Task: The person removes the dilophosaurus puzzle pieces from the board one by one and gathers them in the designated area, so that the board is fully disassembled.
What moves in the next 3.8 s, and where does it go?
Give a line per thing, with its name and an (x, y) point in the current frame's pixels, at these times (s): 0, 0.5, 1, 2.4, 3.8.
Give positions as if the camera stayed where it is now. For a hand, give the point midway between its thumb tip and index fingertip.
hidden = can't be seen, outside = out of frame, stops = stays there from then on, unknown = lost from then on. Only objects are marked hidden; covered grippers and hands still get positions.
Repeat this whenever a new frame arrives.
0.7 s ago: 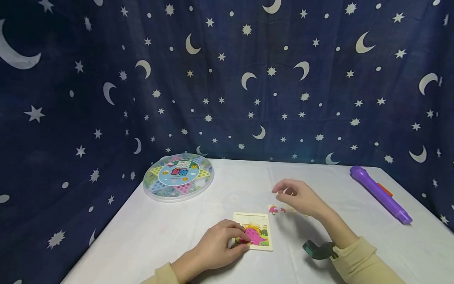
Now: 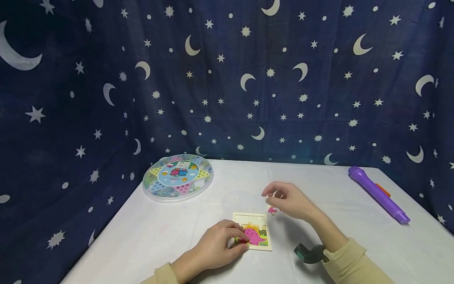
left hand: (250, 247) (242, 235) (240, 231) unknown
right hand: (267, 201) (255, 212) (250, 222) (246, 226) (245, 231)

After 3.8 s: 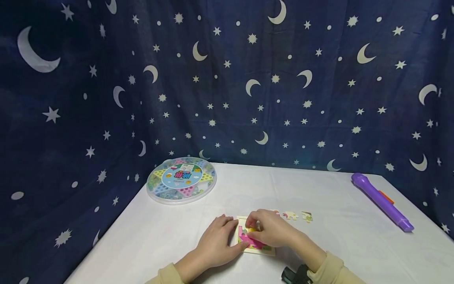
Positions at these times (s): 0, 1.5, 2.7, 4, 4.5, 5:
square wooden dinosaur puzzle board: (255, 236) (255, 235) (256, 236) (244, 233) (246, 232) (246, 230)
pink and green puzzle piece: (243, 232) (245, 230) (273, 224) (279, 229) stops
left hand: (244, 235) (244, 235) (244, 235) (234, 232) (235, 232) (238, 230)
right hand: (249, 234) (250, 227) (277, 222) (283, 227) (274, 222) (266, 222)

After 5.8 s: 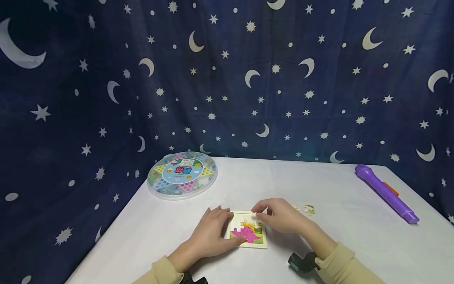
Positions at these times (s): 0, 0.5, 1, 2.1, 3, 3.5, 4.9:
pink and yellow puzzle piece: (248, 227) (248, 227) (248, 227) (248, 230) (247, 230) (251, 228) (285, 227)
right hand: (255, 217) (254, 226) (254, 228) (253, 226) (249, 225) (253, 221) (287, 222)

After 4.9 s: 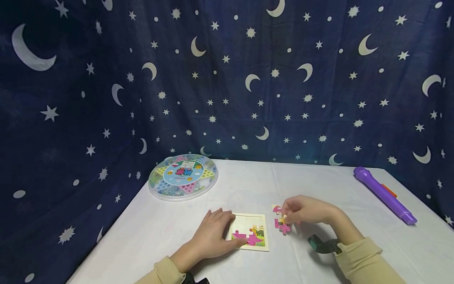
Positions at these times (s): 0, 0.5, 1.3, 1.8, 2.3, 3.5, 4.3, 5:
pink and yellow puzzle piece: (285, 226) (287, 225) (293, 225) (297, 226) stops
right hand: (287, 222) (290, 222) (296, 221) (299, 223) (295, 221) (280, 221) (275, 222) (270, 225)

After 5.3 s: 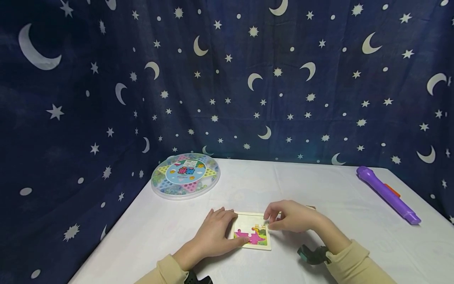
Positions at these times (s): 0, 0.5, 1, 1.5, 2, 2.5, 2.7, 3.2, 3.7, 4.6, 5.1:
yellow and green puzzle piece: (260, 230) (260, 230) (260, 231) (260, 231) (261, 231) (260, 230) (260, 230) (260, 230) (261, 230) (268, 217) (275, 215)
right hand: (270, 227) (264, 230) (262, 233) (262, 235) (262, 232) (262, 233) (261, 234) (263, 238) (265, 234) (271, 223) (279, 222)

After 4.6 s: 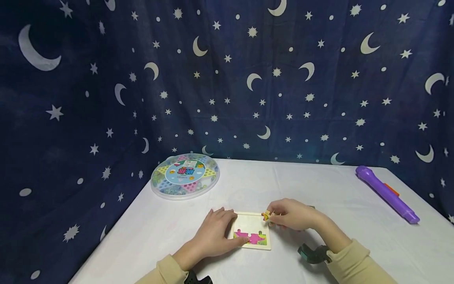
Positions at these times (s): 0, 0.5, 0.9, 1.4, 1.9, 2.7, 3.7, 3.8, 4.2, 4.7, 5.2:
yellow and green puzzle piece: (267, 216) (275, 214) (283, 216) (293, 220) (305, 223) (315, 226) (315, 227) (315, 227) (314, 226) (314, 226) hidden
right hand: (270, 223) (278, 221) (291, 225) (305, 225) (318, 225) (325, 226) (328, 227) (326, 226) (311, 218) (282, 216) (262, 221)

